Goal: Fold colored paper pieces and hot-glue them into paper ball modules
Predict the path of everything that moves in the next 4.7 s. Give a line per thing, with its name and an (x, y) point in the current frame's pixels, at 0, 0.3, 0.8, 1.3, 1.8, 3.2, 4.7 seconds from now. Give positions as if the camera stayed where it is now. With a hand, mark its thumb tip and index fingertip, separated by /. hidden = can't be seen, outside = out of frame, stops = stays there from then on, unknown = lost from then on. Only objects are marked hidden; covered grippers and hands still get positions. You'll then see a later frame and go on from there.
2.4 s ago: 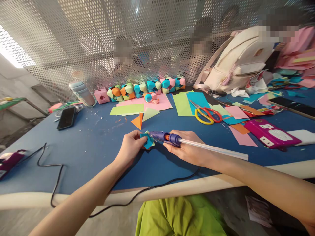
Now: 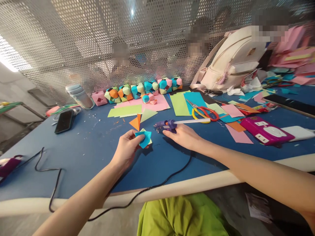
blue and green folded paper module: (145, 138) (146, 140) (156, 147) (158, 149) (157, 151) (159, 152) (148, 137)
left hand: (148, 134)/(141, 138) (149, 135)/(144, 139) (157, 141)/(153, 144) (155, 140)/(153, 144) (155, 140)/(153, 144) (156, 147)/(156, 148) (147, 133)/(142, 138)
right hand: (164, 131)/(163, 129) (174, 139)/(192, 146) (158, 142)/(162, 138) (159, 142)/(162, 144) (163, 143)/(158, 146) (162, 143)/(160, 148) (168, 137)/(171, 133)

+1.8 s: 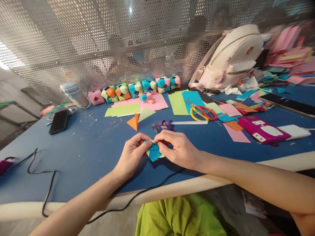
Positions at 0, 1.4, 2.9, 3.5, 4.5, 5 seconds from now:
blue and green folded paper module: (155, 151) (157, 152) (145, 137) (142, 139) (143, 142) (144, 141)
purple hot glue gun: (164, 125) (164, 125) (164, 125) (162, 137) (162, 140) (164, 139)
left hand: (153, 141)/(151, 145) (154, 147)/(154, 149) (145, 133)/(139, 139) (143, 135)/(138, 140) (143, 139)/(140, 142) (143, 139)/(140, 142)
right hand: (161, 143)/(156, 146) (160, 143)/(158, 149) (166, 137)/(169, 132) (160, 143)/(166, 144) stops

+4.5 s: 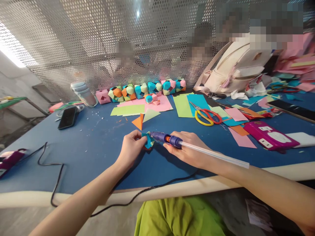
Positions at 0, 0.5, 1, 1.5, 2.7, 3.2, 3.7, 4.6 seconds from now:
blue and green folded paper module: (148, 141) (149, 140) (148, 136) (150, 138) (159, 150) (158, 153) (161, 156) (161, 145)
purple hot glue gun: (168, 140) (169, 138) (171, 125) stops
left hand: (148, 138)/(145, 141) (148, 138)/(145, 141) (148, 133)/(141, 138) (149, 134)/(145, 138) (159, 140)/(157, 144) (159, 143)/(156, 146) (160, 146)/(159, 149) (159, 144)/(156, 146)
right hand: (166, 144)/(172, 145) (166, 144)/(172, 145) (167, 131)/(164, 127) (173, 140)/(189, 150) (167, 142)/(159, 145) (163, 145)/(162, 146) (164, 146)/(167, 150) (167, 142)/(170, 149)

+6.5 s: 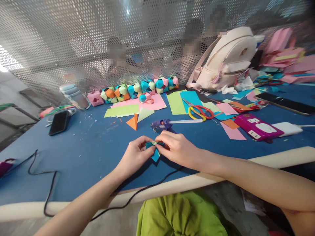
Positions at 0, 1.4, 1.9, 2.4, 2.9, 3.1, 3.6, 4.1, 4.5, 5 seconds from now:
blue and green folded paper module: (155, 151) (142, 138) (143, 137) (139, 137) (139, 139) (139, 139) (140, 139) (140, 141) (141, 140) (140, 138)
purple hot glue gun: (162, 125) (164, 126) (160, 125) (161, 138) (159, 141) (159, 141) (159, 141) (159, 143) (158, 142) (165, 122)
left hand: (155, 147)/(155, 146) (143, 134)/(139, 132) (142, 134)/(139, 134) (139, 134)/(138, 134) (140, 136)/(139, 136) (140, 136)/(139, 136) (139, 136)/(138, 137) (141, 136)/(140, 137) (140, 136)/(140, 137) (139, 133)/(138, 136)
right hand: (158, 144)/(156, 144) (166, 132)/(170, 130) (162, 133)/(159, 130) (159, 144)/(166, 145) (159, 145)/(162, 145) (159, 146)/(163, 145) (160, 147)/(163, 145) (161, 148)/(164, 145) (161, 147)/(164, 145) (163, 129)/(160, 126)

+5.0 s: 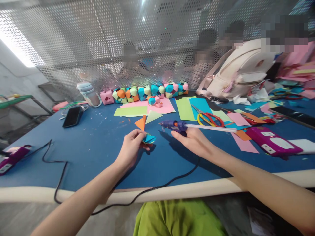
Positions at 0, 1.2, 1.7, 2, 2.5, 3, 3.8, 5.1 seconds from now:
blue and green folded paper module: (149, 138) (159, 152) (159, 153) (161, 154) (161, 155) (162, 147) (157, 144) (164, 154)
left hand: (148, 133)/(147, 137) (160, 141)/(161, 142) (160, 143)/(159, 145) (161, 145)/(162, 147) (160, 148)/(161, 148) (159, 142)/(158, 144) (155, 141)/(150, 142) (162, 145)/(161, 148)
right hand: (172, 132)/(169, 129) (166, 145)/(167, 149) (165, 146)/(165, 149) (165, 145)/(166, 150) (165, 146)/(165, 151) (165, 144)/(164, 147) (163, 146)/(166, 151) (167, 143)/(168, 150)

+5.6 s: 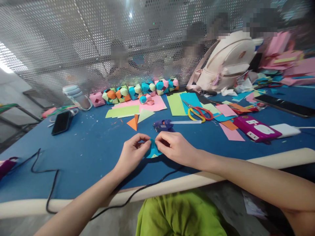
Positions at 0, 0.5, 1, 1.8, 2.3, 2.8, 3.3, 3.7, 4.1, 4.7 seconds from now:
blue and green folded paper module: (153, 149) (151, 148) (148, 144) (147, 142) (141, 139) (139, 139) (137, 139) (136, 138) (138, 138) (140, 139)
purple hot glue gun: (164, 125) (164, 125) (164, 125) (164, 125) (164, 125) (165, 126) (163, 125) (160, 138) (159, 138) (158, 141)
left hand: (151, 141)/(150, 143) (148, 140)/(148, 141) (146, 141)/(144, 140) (147, 139)/(145, 139) (145, 135)/(141, 137) (142, 134)/(140, 136) (141, 133)/(138, 138) (140, 133)/(139, 135) (140, 135)/(140, 140) (139, 136)/(141, 140)
right hand: (157, 141)/(159, 148) (157, 143)/(160, 149) (153, 148)/(159, 151) (155, 144)/(156, 148) (166, 142)/(176, 148) (163, 133)/(164, 132) (162, 130)/(164, 136) (159, 145)/(165, 146) (159, 144)/(163, 144) (159, 146)/(161, 145)

